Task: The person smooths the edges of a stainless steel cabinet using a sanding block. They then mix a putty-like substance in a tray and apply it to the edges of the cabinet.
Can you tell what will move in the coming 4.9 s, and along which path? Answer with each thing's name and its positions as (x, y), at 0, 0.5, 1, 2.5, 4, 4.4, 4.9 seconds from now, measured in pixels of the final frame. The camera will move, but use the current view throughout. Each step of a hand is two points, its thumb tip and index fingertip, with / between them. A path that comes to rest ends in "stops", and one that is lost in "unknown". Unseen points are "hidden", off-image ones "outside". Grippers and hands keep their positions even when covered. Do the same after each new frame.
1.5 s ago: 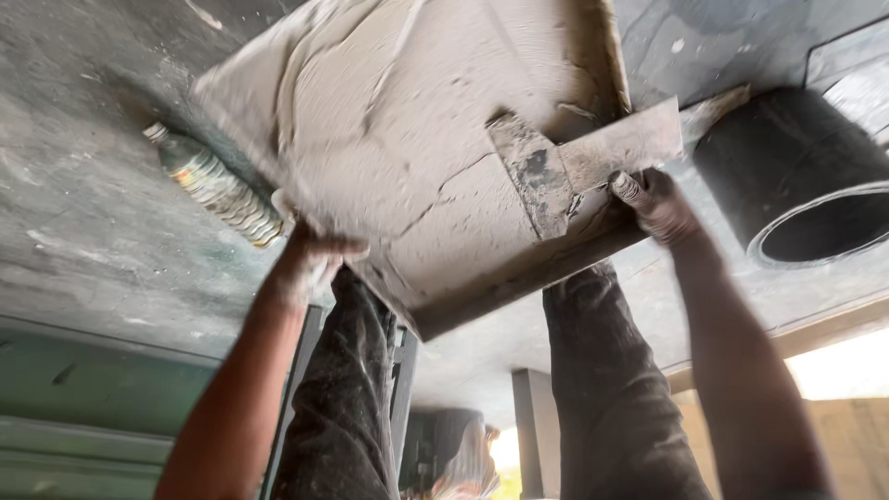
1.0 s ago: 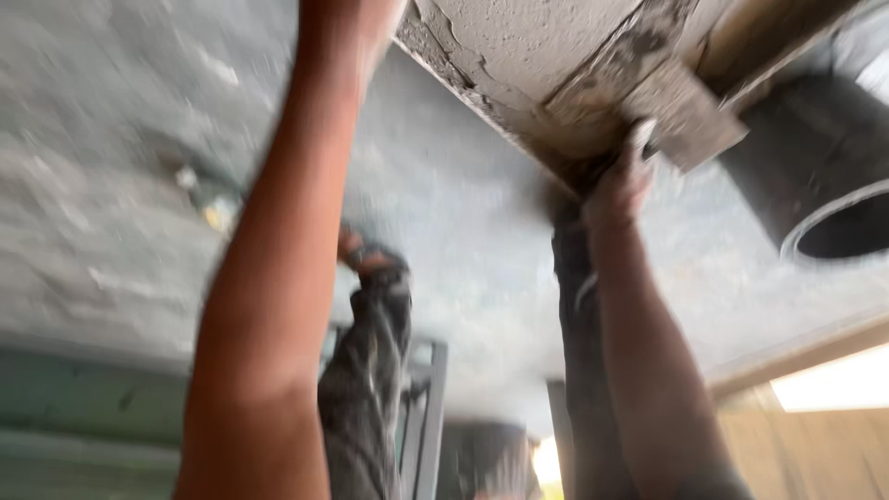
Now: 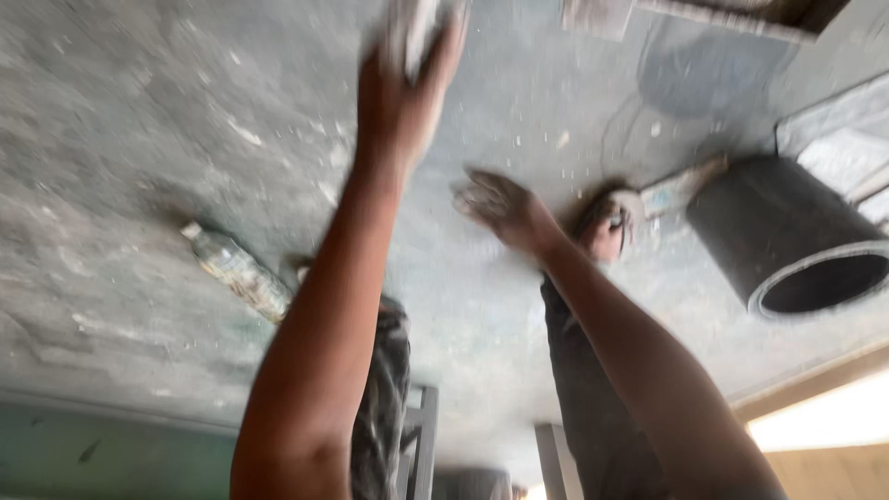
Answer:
left hand: (456, 53)/(424, 4) (317, 313)/(312, 301) (360, 328)/(358, 312) (470, 431)/(460, 395) unknown
right hand: (518, 149)/(490, 133) outside unknown

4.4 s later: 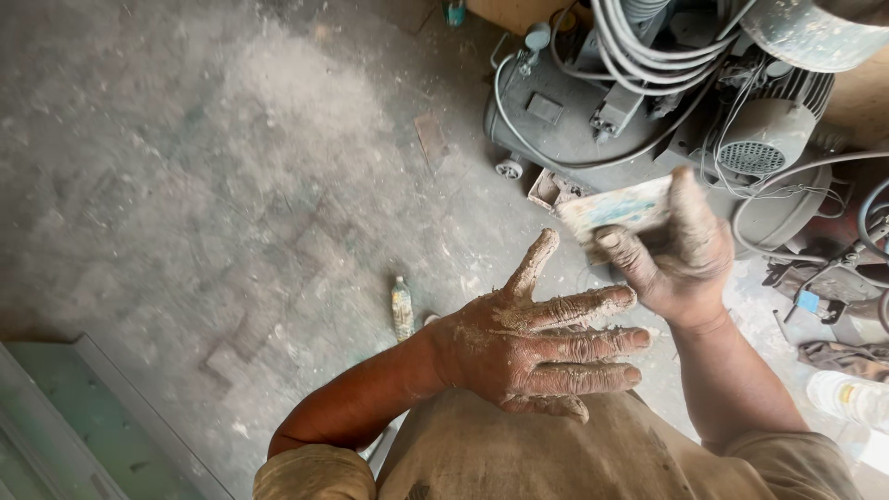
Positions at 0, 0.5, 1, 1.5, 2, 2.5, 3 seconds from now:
small white and blue scraper card: (620, 214) (627, 216) (581, 259) (599, 237) (588, 198) (594, 189) (567, 303)
left hand: (583, 423)/(629, 380) (593, 431)/(640, 393) (592, 427)/(644, 382) (583, 412)/(657, 357) (534, 392)/(625, 368) (540, 384)/(632, 352) (553, 353)/(626, 403)
right hand: (609, 238)/(684, 168) (622, 244)/(707, 186) (644, 262)/(617, 231) (690, 199)/(623, 192) (578, 260)/(550, 216) (596, 246)/(616, 169) (610, 304)/(567, 259)

